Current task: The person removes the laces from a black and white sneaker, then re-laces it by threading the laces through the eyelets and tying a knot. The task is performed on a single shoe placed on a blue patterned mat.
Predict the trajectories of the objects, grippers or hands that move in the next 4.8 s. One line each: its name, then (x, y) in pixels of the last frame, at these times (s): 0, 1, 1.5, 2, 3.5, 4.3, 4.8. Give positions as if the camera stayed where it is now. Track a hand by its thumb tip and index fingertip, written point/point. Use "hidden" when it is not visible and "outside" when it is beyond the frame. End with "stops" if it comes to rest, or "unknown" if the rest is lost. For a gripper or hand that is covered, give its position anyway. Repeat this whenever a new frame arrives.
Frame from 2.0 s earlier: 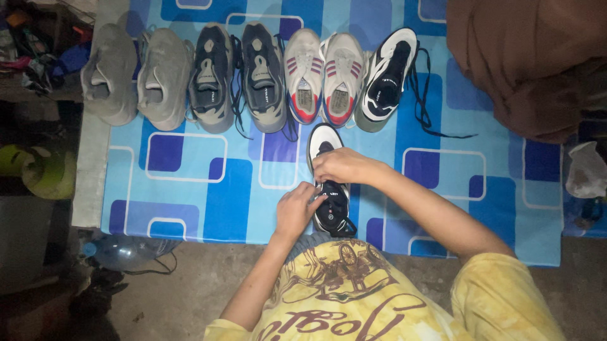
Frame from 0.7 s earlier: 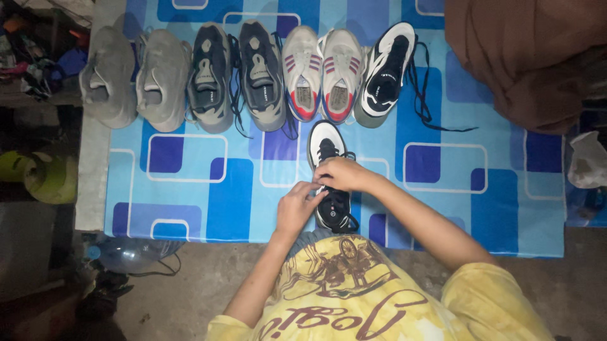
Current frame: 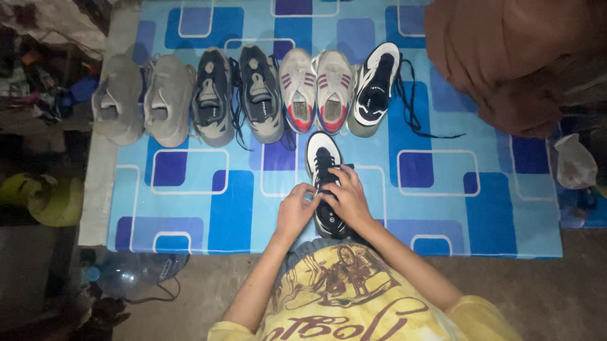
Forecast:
black shoelace: (326, 178) (326, 183) (325, 182) (326, 183) (348, 172) (338, 178) (339, 178)
left hand: (320, 195)/(312, 193) (319, 193)/(311, 193) (318, 192)/(311, 193) (324, 198)/(313, 184) (333, 198)/(331, 189) (337, 197)/(335, 189) (336, 196)/(334, 194)
right hand: (324, 198)/(324, 190) (357, 234)/(358, 221) (327, 211)/(329, 211) (325, 219)/(324, 215) (394, 170)/(390, 163) (345, 189)/(343, 187) (339, 198)/(341, 180)

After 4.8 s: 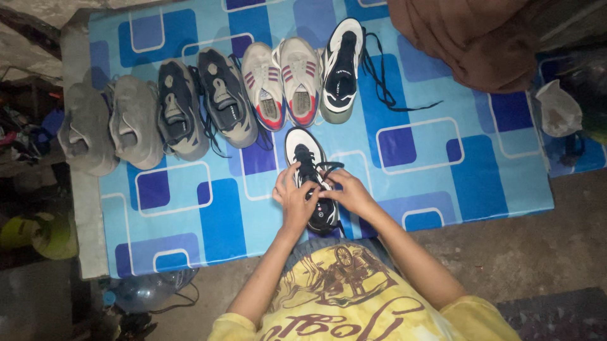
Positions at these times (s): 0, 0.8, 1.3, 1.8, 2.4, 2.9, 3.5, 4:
black shoelace: (320, 173) (303, 184) (294, 209) (307, 186) (309, 181) (313, 182) (305, 189) (297, 178)
left hand: (319, 192)/(316, 190) (296, 240)/(289, 237) (268, 299)/(259, 292) (307, 191)/(297, 161) (302, 196)/(304, 178) (296, 214)/(298, 207) (258, 200)/(262, 203) (293, 150)/(303, 143)
right hand: (323, 193)/(323, 175) (325, 191)/(332, 189) (322, 189)/(331, 185) (323, 201)/(315, 193) (326, 212)/(321, 208) (386, 173)/(372, 176) (388, 173)/(377, 173) (305, 150)/(301, 152)

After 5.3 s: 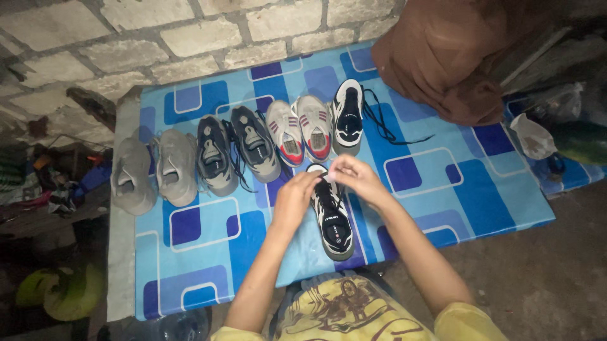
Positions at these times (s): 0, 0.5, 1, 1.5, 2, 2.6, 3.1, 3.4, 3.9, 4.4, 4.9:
black shoelace: (325, 194) (332, 199) (339, 211) (336, 212) (336, 217) (330, 218) (331, 208) stops
left hand: (318, 182)/(320, 172) (324, 192)/(329, 186) (251, 225)/(253, 221) (291, 231)/(286, 220) (327, 224)/(322, 214) (302, 224)/(302, 223) (311, 203)/(318, 204) (323, 201)/(329, 202) (332, 207)/(331, 195) (333, 206)/(332, 206) (329, 213)/(328, 209)
right hand: (332, 175)/(329, 168) (342, 194)/(341, 189) (431, 191)/(428, 193) (386, 210)/(386, 197) (350, 235)/(359, 225) (366, 221)/(366, 219) (361, 192)/(355, 191) (347, 196)/(340, 194) (340, 205)/(337, 201) (339, 202)/(334, 201) (336, 208)/(334, 203)

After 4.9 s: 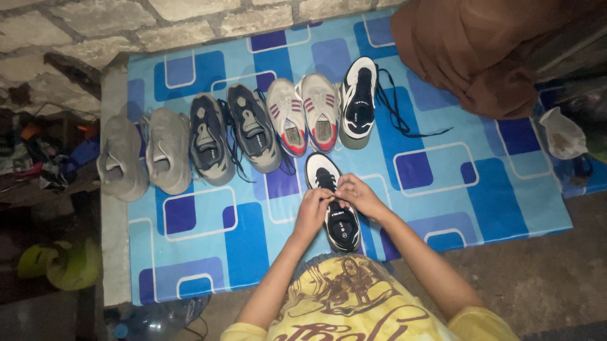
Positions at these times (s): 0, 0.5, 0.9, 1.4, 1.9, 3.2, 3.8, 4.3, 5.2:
left hand: (331, 200)/(329, 196) (327, 198)/(327, 200) (320, 195)/(319, 198) (305, 205)/(304, 207) (311, 212)/(309, 207) (332, 214)/(321, 201) (333, 213)/(332, 202) (326, 202)/(324, 194) (326, 192)/(329, 187)
right hand: (338, 194)/(337, 188) (339, 211)/(333, 203) (342, 202)/(340, 200) (362, 192)/(360, 191) (358, 205)/(355, 204) (346, 202)/(342, 197) (327, 197)/(325, 192) (341, 224)/(345, 214) (347, 191)/(344, 187)

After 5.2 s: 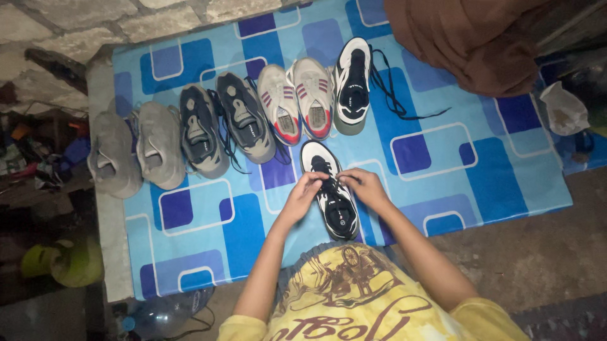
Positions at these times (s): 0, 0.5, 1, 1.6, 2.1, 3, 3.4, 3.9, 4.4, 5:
black and white sneaker: (330, 190) (330, 190) (330, 190) (330, 190) (329, 183) (475, 119) (479, 55) (432, 45) (440, 49) (440, 49)
black and white sneaker: (352, 85) (352, 85) (352, 85) (352, 85) (352, 85) (352, 85) (352, 85) (352, 85) (358, 81) (369, 136)
black shoelace: (329, 183) (328, 182) (327, 184) (328, 189) (329, 183) (475, 117) (477, 53) (431, 42) (446, 37) (446, 37)
black shoelace: (392, 95) (392, 95) (392, 95) (392, 95) (392, 95) (422, 60) (402, 63) (401, 66) (408, 61) (395, 73)
left hand: (321, 183)/(324, 177) (326, 192)/(314, 183) (319, 195)/(317, 197) (313, 200)/(315, 201) (322, 209)/(311, 195) (427, 110)/(433, 90) (409, 97)/(414, 87) (410, 105)/(408, 93) (395, 93)/(390, 86) (401, 159)/(398, 153)
right hand: (343, 180)/(340, 176) (344, 179)/(340, 175) (340, 182)/(337, 177) (349, 190)/(346, 184) (345, 210)/(361, 186) (487, 150)/(484, 145) (496, 80)/(488, 77) (446, 62)/(445, 61) (457, 67)/(454, 66) (403, 111)/(407, 107)

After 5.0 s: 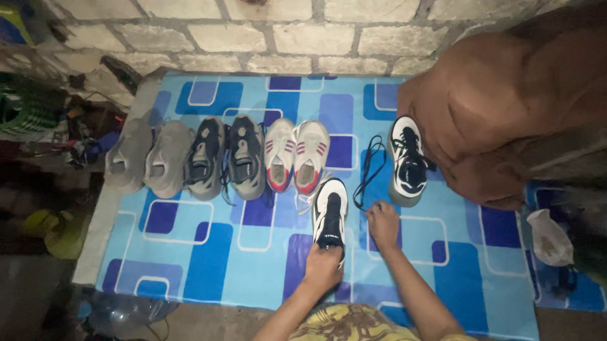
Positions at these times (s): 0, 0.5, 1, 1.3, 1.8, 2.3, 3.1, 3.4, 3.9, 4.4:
black and white sneaker: (329, 225) (319, 244) (319, 258) (319, 258) (319, 258) (313, 261) (308, 263) (309, 259) stops
black shoelace: (368, 175) (359, 232) (350, 256) (362, 269) (427, 273) (363, 256) (356, 242) (359, 239) stops
left hand: (340, 265)/(338, 259) (324, 282)/(315, 280) (339, 303)/(347, 301) (319, 262)/(323, 264) (363, 201)/(369, 192) (334, 237)/(335, 231) (318, 252)/(317, 245) (326, 248)/(323, 243) (325, 247)/(324, 240) (320, 246)/(319, 236)
right hand: (366, 214)/(370, 211) (382, 290)/(381, 283) (380, 307)/(383, 294) outside/(528, 340) outside (406, 257)/(398, 248) (342, 248)/(343, 244) (338, 243)/(340, 240) (335, 246)/(336, 243) (340, 241)/(341, 238)

